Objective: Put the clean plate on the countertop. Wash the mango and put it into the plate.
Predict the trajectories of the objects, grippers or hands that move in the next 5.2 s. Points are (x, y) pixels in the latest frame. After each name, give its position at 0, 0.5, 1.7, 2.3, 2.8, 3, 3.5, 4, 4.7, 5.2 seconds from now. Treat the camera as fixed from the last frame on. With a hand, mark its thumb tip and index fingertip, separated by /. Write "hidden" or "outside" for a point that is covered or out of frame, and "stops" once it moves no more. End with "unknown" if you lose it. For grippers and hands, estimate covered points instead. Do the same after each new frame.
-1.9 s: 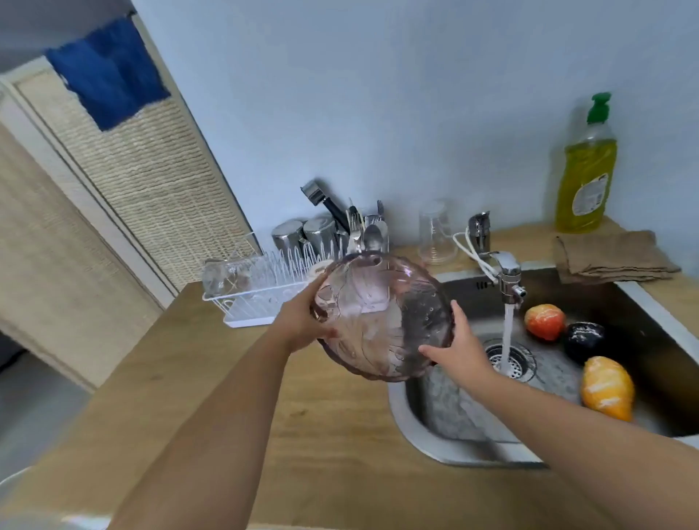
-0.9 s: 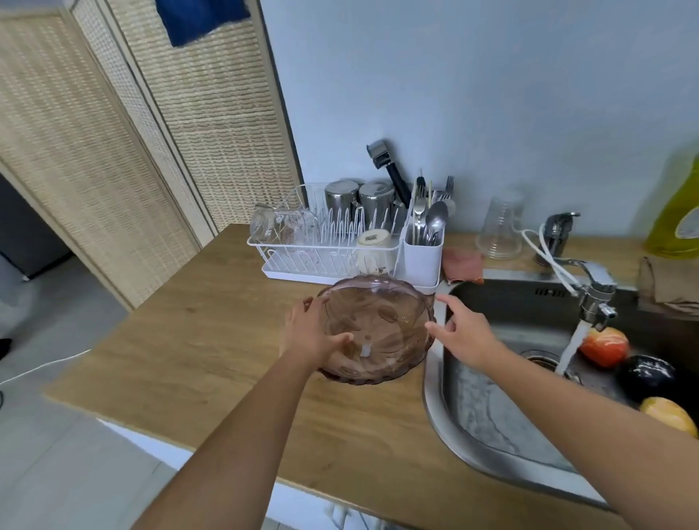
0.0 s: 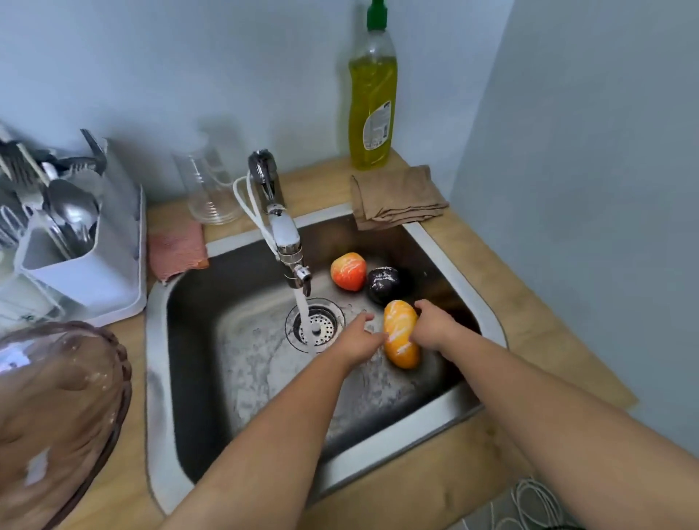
yellow-orange mango: (401, 333) (380, 325) (323, 322) (316, 332) (306, 339) (277, 345) (325, 323) (322, 331) (302, 329) (306, 324)
left hand: (389, 335)/(374, 317) (371, 328)/(365, 307) (295, 295)/(305, 306) (301, 312)/(307, 311) (289, 322)/(295, 316) (262, 323)/(271, 326) (324, 321)/(307, 295) (316, 314)/(315, 304) (276, 301)/(294, 318) (298, 299)/(306, 299)
right hand: (413, 331)/(417, 300) (391, 335)/(387, 295) (311, 330)/(317, 304) (324, 303)/(321, 316) (310, 312)/(310, 310) (278, 326)/(281, 319) (335, 297)/(332, 313) (330, 300)/(332, 318) (304, 308)/(309, 308) (313, 292)/(310, 313)

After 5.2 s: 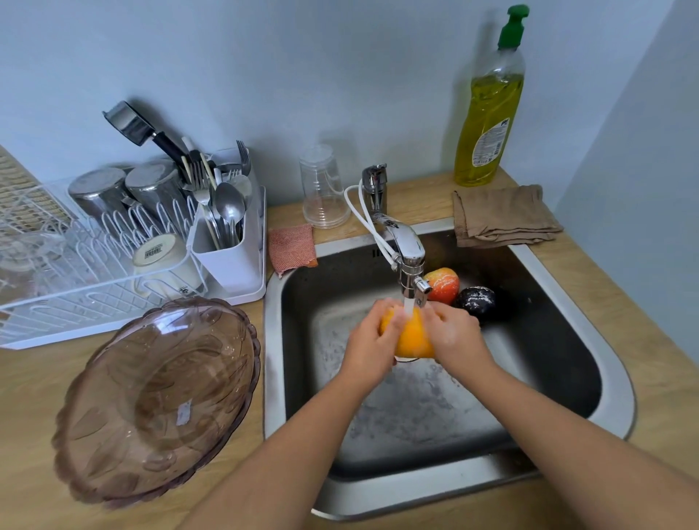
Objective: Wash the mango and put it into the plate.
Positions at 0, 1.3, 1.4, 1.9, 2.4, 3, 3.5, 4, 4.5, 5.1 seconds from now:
yellow-orange mango: (410, 333) (413, 340) (412, 343) (410, 339) (407, 337) (426, 337) (414, 335) (416, 331) (407, 332) (422, 337)
left hand: (403, 308)/(408, 309) (414, 324)/(404, 316) (411, 318)/(405, 316) (387, 304)/(394, 324) (382, 301)/(392, 312) (419, 314)/(409, 299) (403, 319)/(389, 309) (418, 338)/(412, 310) (387, 305)/(400, 312) (402, 301)/(407, 311)
right hand: (419, 304)/(412, 323) (429, 310)/(414, 318) (421, 314)/(412, 317) (403, 336)/(411, 320) (408, 320)/(406, 314) (446, 310)/(432, 333) (426, 296)/(420, 319) (439, 298)/(425, 316) (410, 308)/(413, 319) (422, 308)/(418, 314)

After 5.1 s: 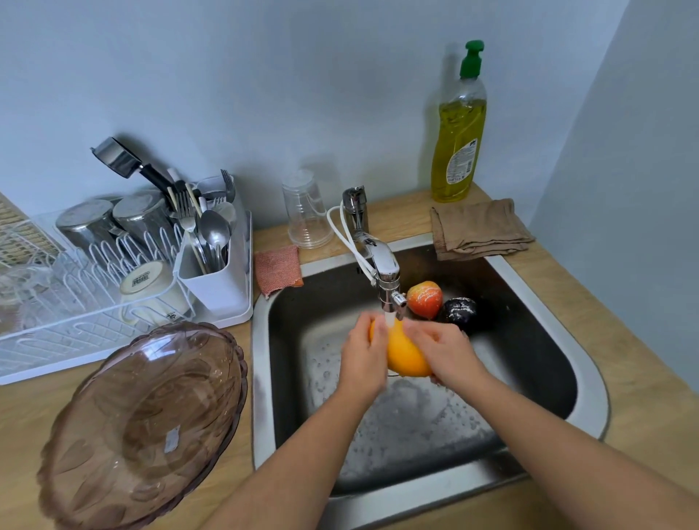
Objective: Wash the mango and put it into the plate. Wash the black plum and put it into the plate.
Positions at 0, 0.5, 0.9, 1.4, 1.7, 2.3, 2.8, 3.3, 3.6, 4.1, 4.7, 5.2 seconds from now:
yellow-orange mango: (405, 349) (411, 353) (397, 353) (353, 374) (316, 347) (312, 324) (323, 334) (301, 335) (174, 358) (152, 406) (127, 417) (127, 417)
left hand: (384, 314)/(391, 325) (391, 313)/(393, 319) (398, 334)/(386, 316) (340, 372)/(336, 347) (311, 349)/(304, 309) (296, 333)/(283, 299) (305, 343)/(294, 309) (272, 327)/(268, 311) (123, 348)/(126, 341) (94, 401)/(95, 388) (315, 371)/(319, 359) (456, 326)/(441, 317)
right hand: (403, 320)/(401, 327) (416, 323)/(405, 352) (412, 358)/(403, 335) (356, 400)/(360, 357) (319, 377)/(331, 337) (310, 358)/(322, 309) (328, 364)/(333, 318) (296, 352)/(306, 314) (148, 368)/(168, 340) (124, 414)/(147, 389) (364, 384)/(360, 385) (463, 329)/(474, 297)

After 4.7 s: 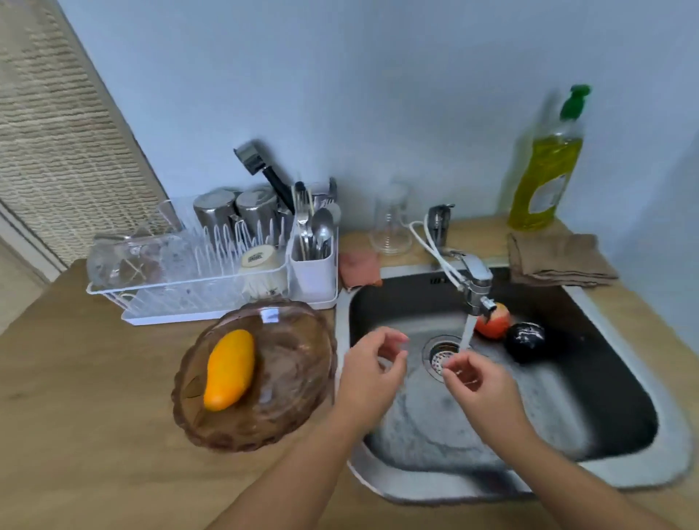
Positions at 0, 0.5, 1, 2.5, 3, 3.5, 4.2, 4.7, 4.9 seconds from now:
black plum: (526, 341) (529, 338) (528, 336) (472, 338) (472, 350) (479, 354) (467, 347) stops
left hand: (402, 355)/(409, 345) (525, 348)/(508, 339) (517, 342)/(508, 332) (471, 310)/(489, 326) (452, 317)/(465, 334) (476, 328)/(474, 335) (472, 330)/(467, 336) (459, 329)/(458, 340) (456, 319)/(461, 324)
right hand: (443, 376)/(442, 375) (531, 353)/(545, 324) (532, 346)/(543, 323) (479, 328)/(479, 309) (476, 319)/(470, 331) (483, 328)/(472, 344) (471, 326)/(464, 342) (471, 325)/(462, 340) (477, 319)/(460, 345)

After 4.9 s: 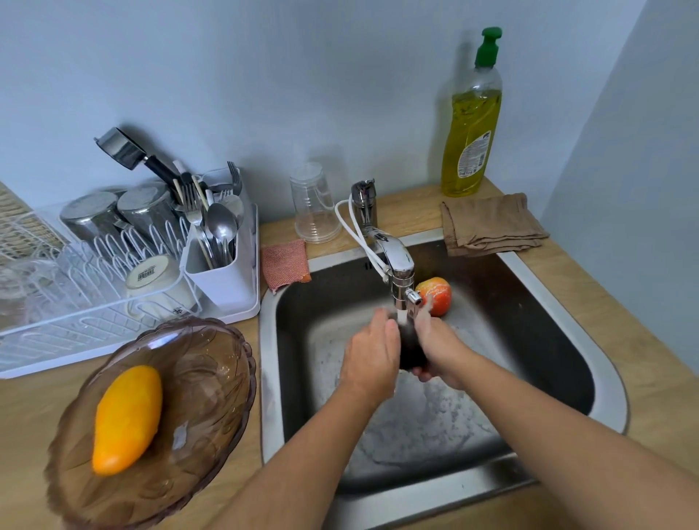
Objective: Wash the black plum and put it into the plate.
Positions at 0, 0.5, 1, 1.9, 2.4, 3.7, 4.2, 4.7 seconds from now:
left hand: (386, 314)/(394, 316) (386, 299)/(411, 316) (384, 315)/(386, 309) (401, 329)/(402, 326) (389, 322)/(402, 328) (406, 334)/(402, 319) (415, 340)/(408, 317) (391, 326)/(401, 324)
right hand: (411, 307)/(397, 338) (414, 315)/(406, 301) (420, 310)/(408, 323) (411, 319)/(391, 328) (404, 343)/(396, 321) (418, 312)/(405, 331) (424, 306)/(406, 332) (416, 317)/(403, 325)

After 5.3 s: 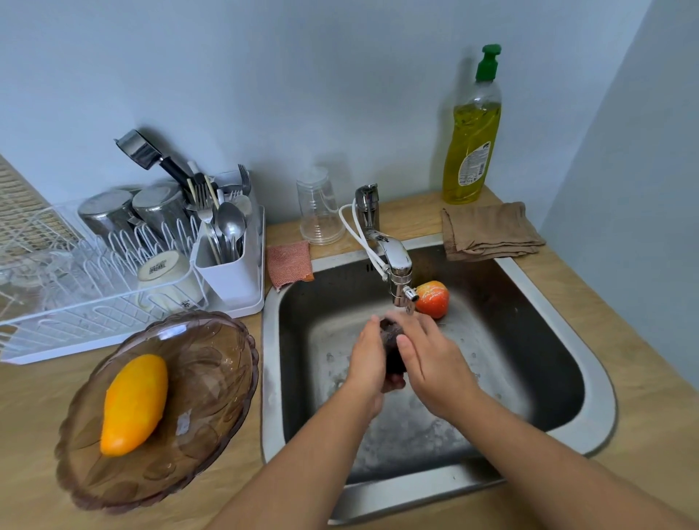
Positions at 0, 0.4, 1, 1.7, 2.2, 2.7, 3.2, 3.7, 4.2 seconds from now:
black plum: (393, 345) (417, 346) (418, 344) (374, 385) (342, 363) (336, 347) (342, 347) (224, 316) (185, 350)
left hand: (375, 316)/(404, 333) (400, 313)/(412, 330) (412, 327)/(413, 328) (357, 390)/(364, 363) (322, 381)/(325, 349) (323, 377)/(316, 337) (340, 371)/(320, 331) (221, 342)/(198, 298) (182, 371)/(162, 331)
right hand: (401, 334)/(386, 311) (431, 314)/(408, 325) (425, 309)/(411, 329) (389, 401)/(373, 359) (358, 382)/(341, 336) (355, 362)/(345, 319) (360, 360)/(351, 324) (237, 331)/(226, 296) (184, 355)/(187, 320)

